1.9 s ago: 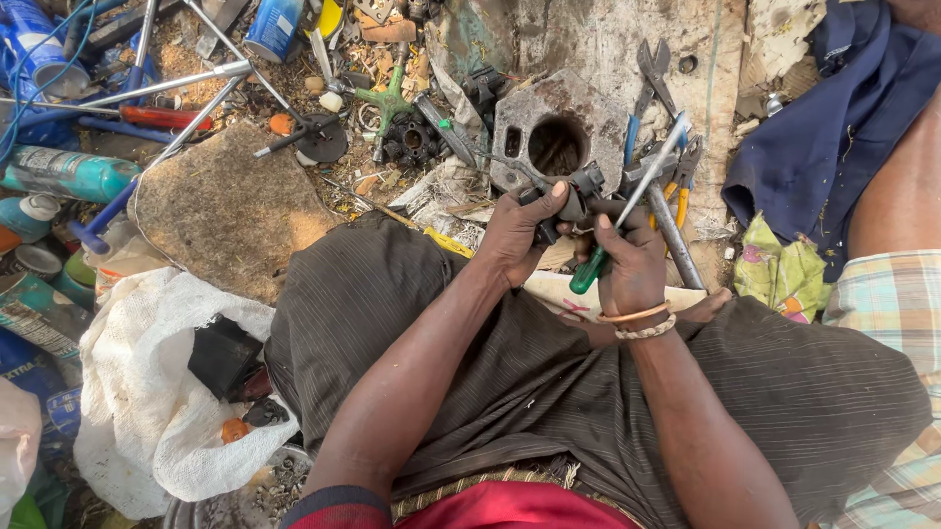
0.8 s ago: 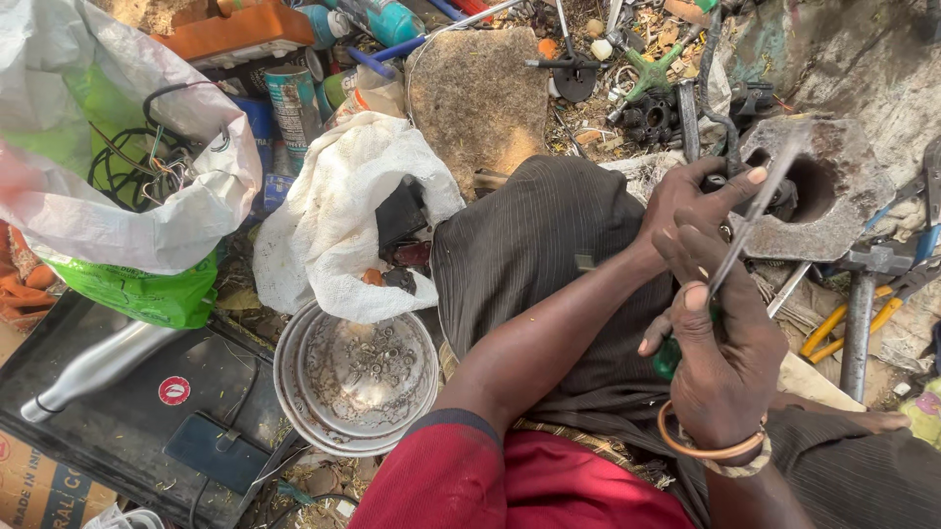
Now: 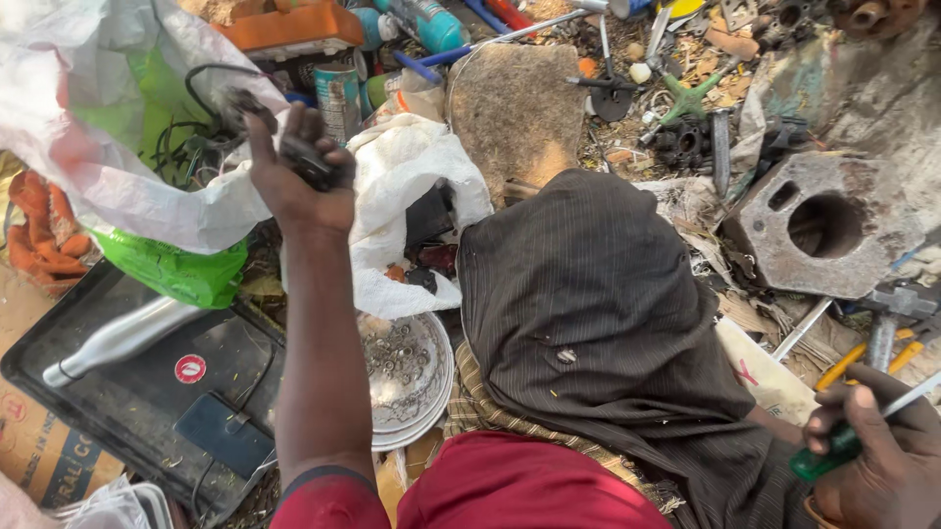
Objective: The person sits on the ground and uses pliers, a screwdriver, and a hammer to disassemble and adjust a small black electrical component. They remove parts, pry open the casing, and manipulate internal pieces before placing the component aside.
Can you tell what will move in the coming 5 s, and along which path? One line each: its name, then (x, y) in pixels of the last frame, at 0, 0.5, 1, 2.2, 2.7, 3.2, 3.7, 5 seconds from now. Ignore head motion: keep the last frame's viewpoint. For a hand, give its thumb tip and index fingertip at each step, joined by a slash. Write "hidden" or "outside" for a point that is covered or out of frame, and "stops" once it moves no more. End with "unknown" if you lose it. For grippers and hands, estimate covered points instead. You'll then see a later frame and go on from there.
small black electrical component: (309, 162) (647, 209) hidden (660, 190) (798, 208) (870, 291) (909, 299) (897, 295)
green-handled screwdriver: (868, 423) (798, 422) (787, 433) (938, 387) outside outside stops
short dark cable piece: (253, 109) (322, 91) (386, 75) hidden hidden hidden hidden hidden
left hand: (243, 120)/(295, 109) (628, 197)/(653, 155) (384, 68)/(373, 38) (660, 218)/(682, 160) (815, 200)/(816, 179) (864, 297)/(899, 271) (869, 296)/(919, 270) (863, 294)/(910, 265)
right hand: (862, 401)/(854, 389) (792, 422)/(804, 375) (778, 431)/(780, 394) (897, 425)/(933, 390) (938, 375)/outside (858, 315)/(881, 280) (894, 326)/outside (899, 325)/outside

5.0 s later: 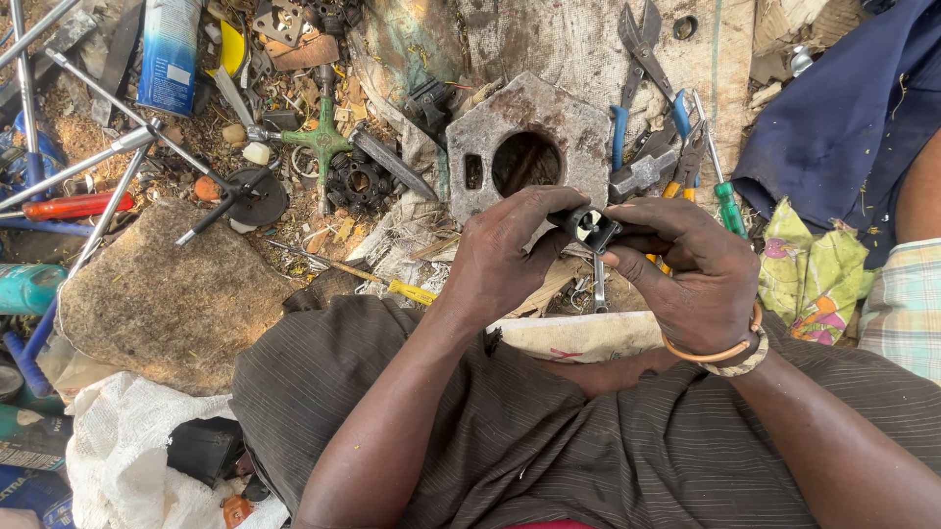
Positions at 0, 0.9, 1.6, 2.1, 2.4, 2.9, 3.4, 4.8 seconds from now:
small black electrical component: (591, 228) (594, 234) (593, 239) (549, 232) (483, 227) (65, 202) (224, 146) (346, 172)
long yellow-handled screwdriver: (360, 273) (360, 273) (360, 273) (360, 273) (360, 273) (360, 273) (376, 269) (466, 283)
left hand: (573, 237)/(578, 195) (583, 255)/(597, 206) (584, 248)/(585, 209) (537, 211)/(562, 213) (480, 175)/(487, 194) outside/(40, 180) (169, 141)/(202, 123) (286, 131)/(358, 130)
right hand: (611, 258)/(622, 212) (613, 261)/(627, 218) (600, 271)/(616, 216) (583, 275)/(567, 246) (655, 189)/(673, 161) (608, 195)/(620, 190) (418, 274)/(436, 261) (578, 332)/(573, 303)

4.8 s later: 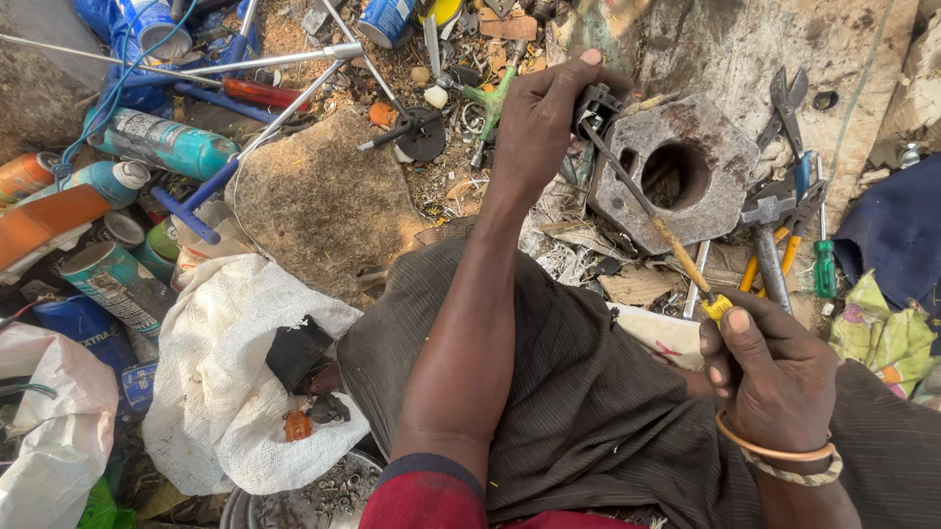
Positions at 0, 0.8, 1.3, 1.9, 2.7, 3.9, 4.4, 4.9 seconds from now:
small black electrical component: (595, 112) (586, 126) (565, 119) (547, 120) (540, 126) (560, 145) (569, 135) (578, 140)
long yellow-handled screwdriver: (666, 235) (613, 278) (587, 274) (642, 268) (624, 266) (679, 218) (673, 273) (687, 261)
left hand: (584, 57)/(610, 82) (568, 80)/(590, 110) (539, 70)/(563, 112) (522, 90)/(546, 98) (511, 97)/(546, 98) (545, 103)/(568, 116) (557, 97)/(584, 127) (571, 99)/(592, 133)
right hand: (733, 312)/(719, 292) (637, 343)/(596, 342) (605, 331)/(562, 330) (667, 350)/(667, 304) (655, 357)/(642, 314) (681, 295)/(704, 259) (707, 349)/(715, 308) (736, 345)/(735, 300)

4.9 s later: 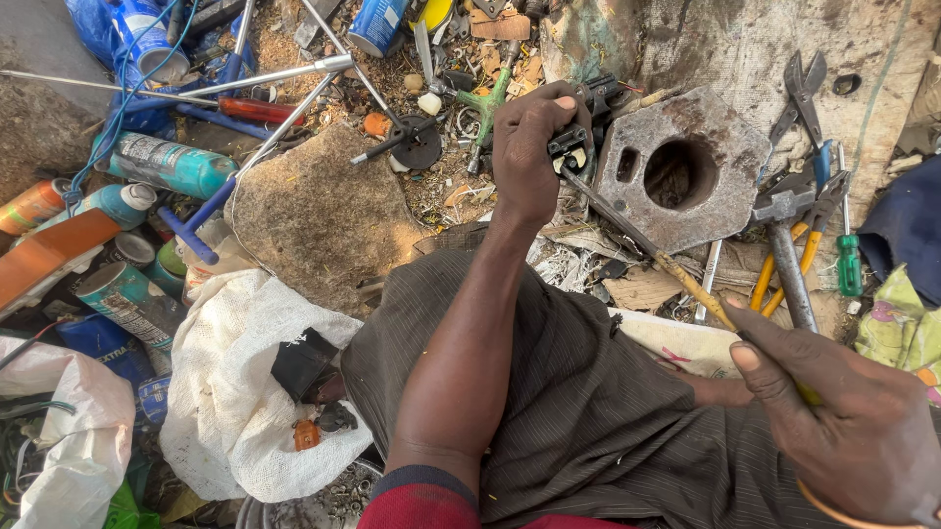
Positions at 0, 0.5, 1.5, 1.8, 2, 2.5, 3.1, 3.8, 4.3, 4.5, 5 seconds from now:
small black electrical component: (569, 145) (548, 137) (550, 125) (557, 122) (560, 124) (561, 126) (618, 165) (637, 176) (642, 172) (642, 169) (595, 146)
long yellow-handled screwdriver: (679, 275) (623, 273) (692, 257) (685, 256) (687, 259) (723, 258) (758, 116) (686, 123) (680, 141) (789, 126) (694, 293)
left hand: (559, 104)/(583, 138) (527, 95)/(553, 122) (524, 82)/(558, 98) (534, 84)/(559, 93) (532, 85)/(566, 97) (533, 81)/(572, 109) (616, 101)/(629, 138) (639, 114)/(638, 88) (644, 107)/(660, 127) (629, 99)/(651, 92) (583, 74)/(599, 117)
right hand: (739, 358)/(739, 310) (686, 339)/(655, 313) (740, 332)/(755, 299) (735, 341)/(753, 309) (737, 339)/(756, 309) (797, 358)/(813, 332) (690, 216)/(703, 200) (656, 197)/(680, 166) (644, 186)/(671, 179) (685, 197)/(712, 179) (719, 369)/(734, 331)

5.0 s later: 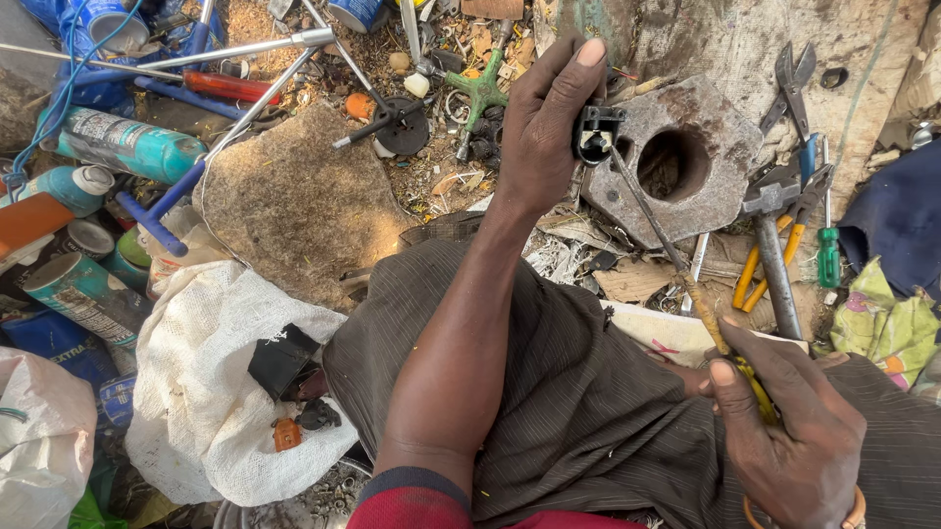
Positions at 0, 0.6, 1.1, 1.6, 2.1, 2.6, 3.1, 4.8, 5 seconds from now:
small black electrical component: (597, 134) (594, 137) (591, 115) (590, 142) (557, 138) (545, 140) (531, 142) (545, 121) (571, 112)
long yellow-handled screwdriver: (691, 287) (709, 299) (654, 283) (632, 305) (625, 305) (617, 298) (601, 303) outside (900, 301)
left hand: (588, 56)/(600, 103) (583, 63)/(587, 97) (559, 60)/(596, 82) (585, 72)/(610, 109) (549, 71)/(568, 103) (541, 67)/(551, 96) (516, 79)/(530, 85) (528, 89)/(523, 123) (553, 88)/(552, 133)
right hand: (715, 363)/(730, 325) (770, 374)/(751, 331) (673, 354)/(658, 308) (780, 339)/(790, 293) (834, 287)/(869, 275) (774, 273)/(811, 258) (777, 292)/(830, 270) (658, 334)/(671, 290) (691, 327)/(707, 274)

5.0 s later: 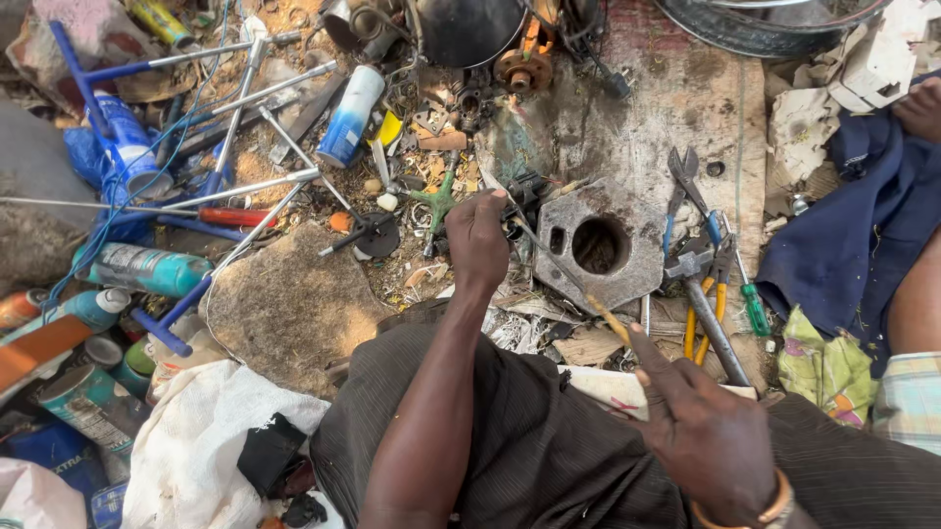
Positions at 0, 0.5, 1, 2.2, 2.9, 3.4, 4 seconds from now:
small black electrical component: (507, 213) (514, 225) (475, 221) (546, 248) (560, 259) (562, 269) hidden
long yellow-handled screwdriver: (600, 309) (636, 259) (618, 356) (607, 354) stops
yellow-handled pliers: (707, 298) (707, 298) (707, 298) (663, 351) (597, 358) (602, 353) (682, 380)
left hand: (490, 197)/(496, 230) (504, 189)/(505, 225) (464, 191)/(484, 212) (547, 219)/(551, 244) (569, 229)/(558, 251) (574, 238)/(551, 252) (599, 272)/(575, 290)
right hand: (632, 380)/(636, 332) (719, 350)/(694, 289) (601, 400)/(611, 374) (669, 373)/(645, 343) (587, 362)/(557, 351) (588, 344)/(567, 346) (639, 383)/(635, 391)

